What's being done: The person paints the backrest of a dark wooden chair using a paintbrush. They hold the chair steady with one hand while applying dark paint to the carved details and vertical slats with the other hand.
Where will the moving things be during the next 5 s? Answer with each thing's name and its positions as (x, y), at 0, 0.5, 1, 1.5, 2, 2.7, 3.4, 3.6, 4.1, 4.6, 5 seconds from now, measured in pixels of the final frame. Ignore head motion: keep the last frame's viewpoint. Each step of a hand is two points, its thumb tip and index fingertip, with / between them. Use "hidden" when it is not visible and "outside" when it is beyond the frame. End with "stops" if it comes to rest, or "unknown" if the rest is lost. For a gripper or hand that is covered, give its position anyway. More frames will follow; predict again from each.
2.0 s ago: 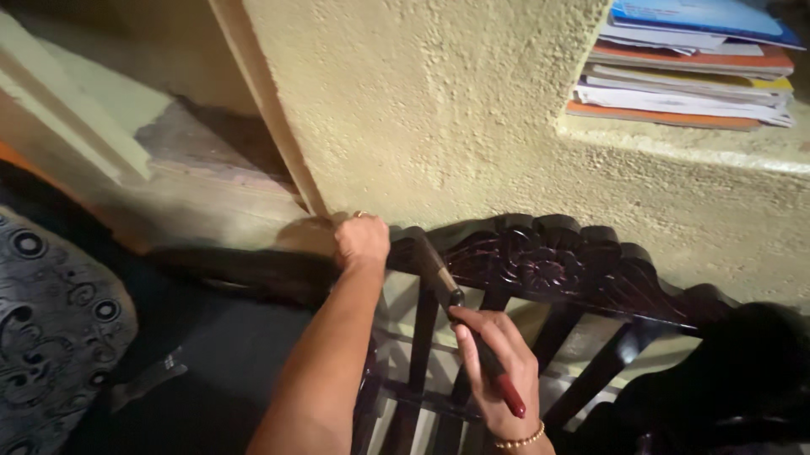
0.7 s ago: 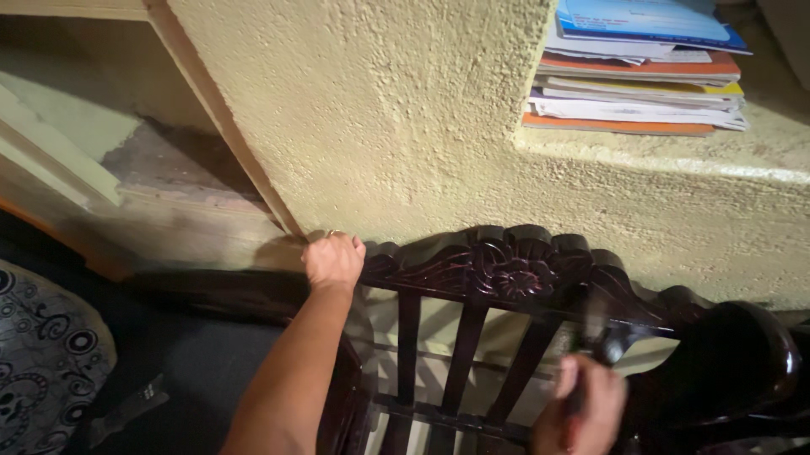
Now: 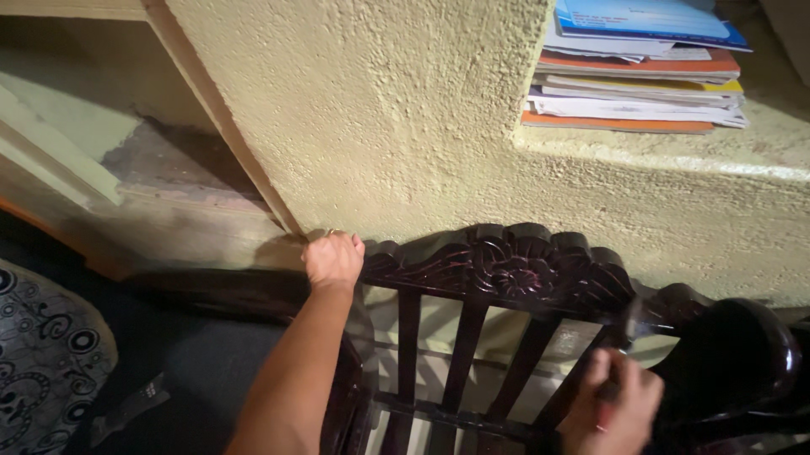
paintbrush with red-tipped black handle: (619, 364) (512, 339) (546, 344) (591, 357) (441, 345) (576, 336) (695, 303) (628, 275) (694, 301) (761, 314) (718, 314)
right hand: (599, 361)/(604, 363) (500, 355)/(500, 350) (528, 346)/(529, 347) (585, 376)/(586, 375) (442, 369)/(439, 361) (565, 350)/(562, 345) (705, 301)/(687, 296) (646, 269)/(635, 271) (700, 289)/(686, 293) (772, 308)/(748, 301) (753, 306)/(740, 304)

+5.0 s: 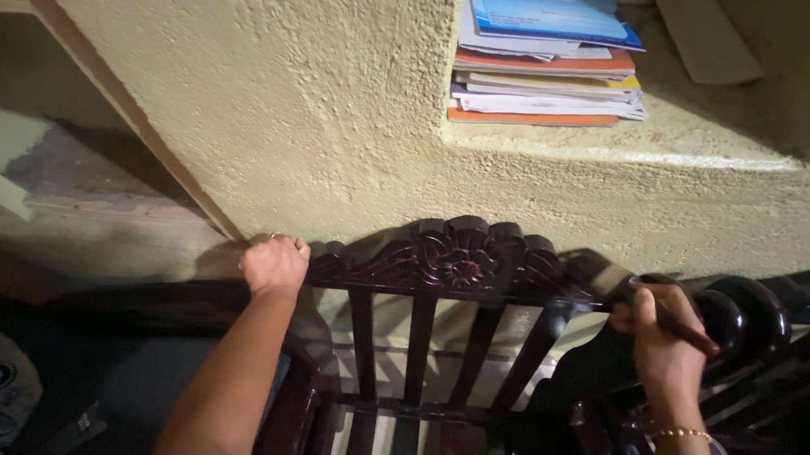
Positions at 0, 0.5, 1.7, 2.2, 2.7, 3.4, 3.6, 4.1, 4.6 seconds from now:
paintbrush with red-tipped black handle: (635, 300) (733, 300) (621, 365) (603, 389) (606, 374) (564, 356) (523, 381) (508, 378) (544, 355)
right hand: (663, 291)/(653, 290) (730, 304)/(724, 311) (634, 380)/(634, 362) (622, 401)/(608, 386) (628, 397)/(613, 377) (589, 373)/(569, 355) (548, 381)/(535, 371) (523, 379)/(509, 371) (543, 362)/(537, 351)

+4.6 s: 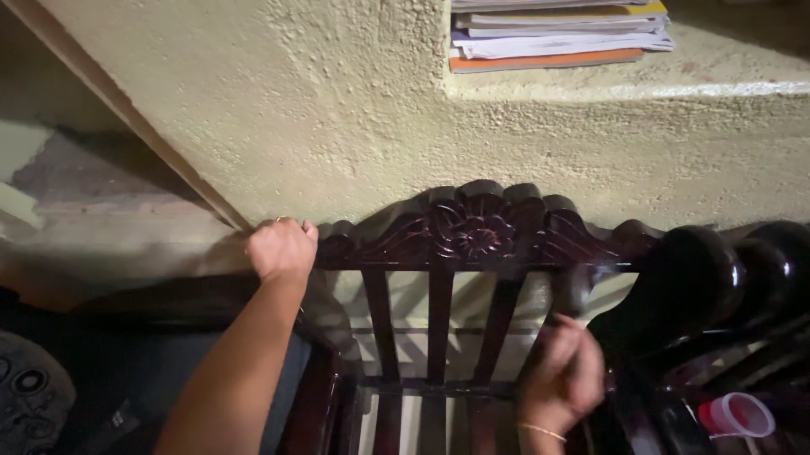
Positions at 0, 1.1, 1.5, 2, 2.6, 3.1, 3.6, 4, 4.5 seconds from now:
paintbrush with red-tipped black handle: (567, 326) (373, 344) (371, 354) (366, 389) (362, 390) (432, 349) (439, 368) (426, 398) (471, 381)
left hand: (307, 221)/(290, 238) (364, 327)/(383, 349) (359, 338)/(381, 358) (369, 369)/(385, 390) (364, 364)/(382, 376) (423, 332)/(437, 343) (437, 358)/(448, 368) (429, 382)/(442, 396) (472, 365)/(476, 384)
right hand: (567, 334)/(559, 322) (572, 214)/(581, 242) (584, 230)/(584, 235) (584, 227)/(583, 232) (581, 226)/(580, 229) (580, 225)/(579, 228) (578, 224)/(577, 225) (579, 224)/(578, 229) (583, 228)/(583, 231)

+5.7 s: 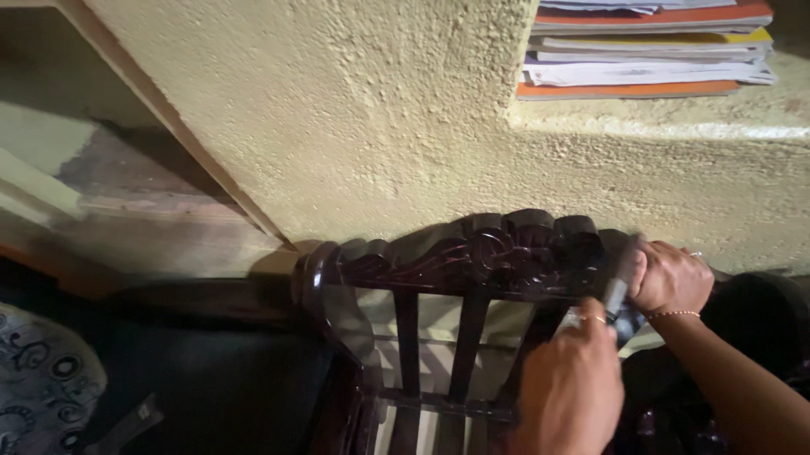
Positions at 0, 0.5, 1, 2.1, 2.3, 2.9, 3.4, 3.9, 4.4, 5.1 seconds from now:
paintbrush with red-tipped black handle: (610, 313) (364, 331) (479, 328) (343, 337) (495, 348) (353, 328) (504, 342) (333, 364) (352, 308) (361, 352)
left hand: (596, 336)/(571, 307) (383, 344)/(376, 345) (480, 340)/(474, 341) (362, 347)/(359, 361) (498, 364)/(493, 360) (361, 344)/(344, 326) (493, 359)/(484, 338) (335, 375)/(318, 357) (356, 318)/(326, 290) (376, 359)/(359, 351)

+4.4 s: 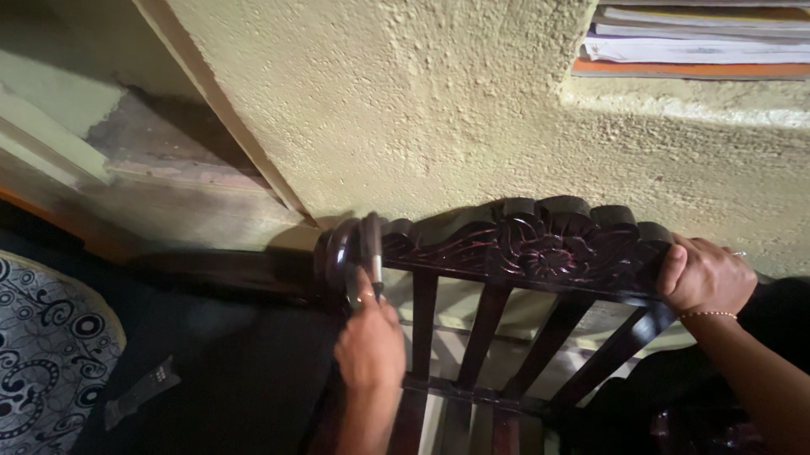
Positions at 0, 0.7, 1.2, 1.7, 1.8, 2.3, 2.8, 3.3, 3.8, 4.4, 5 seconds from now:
paintbrush with red-tipped black handle: (378, 291) (383, 336) (560, 350) (492, 323) (566, 338) (391, 333) (517, 329) (538, 322) (436, 327) (590, 325) (568, 339)
left hand: (383, 300)/(352, 270) (399, 343)/(380, 335) (551, 359)/(533, 345) (492, 331)/(483, 333) (558, 341)/(542, 334) (404, 337)/(405, 349) (519, 340)/(505, 341) (539, 328)/(517, 312) (446, 330)/(426, 322) (594, 333)/(574, 328) (558, 353)/(551, 351)

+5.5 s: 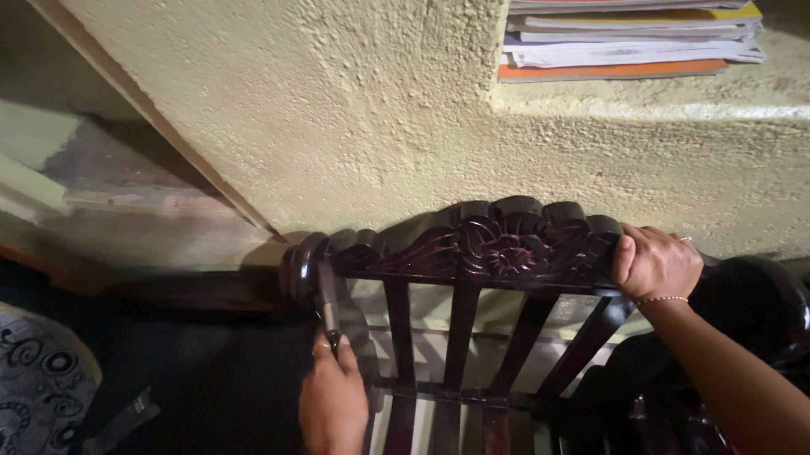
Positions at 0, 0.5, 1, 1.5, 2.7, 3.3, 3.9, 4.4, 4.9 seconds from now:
paintbrush with red-tipped black handle: (333, 334) (537, 318) (429, 325) (382, 318) (472, 326) (338, 331) (393, 343) (558, 348) (331, 335)
left hand: (349, 341)/(346, 349) (530, 328)/(517, 330) (434, 337)/(432, 344) (385, 324)/(384, 334) (470, 334)/(459, 326) (354, 334)/(350, 339) (403, 345)/(391, 335) (544, 356)/(526, 336) (352, 337)/(344, 337)

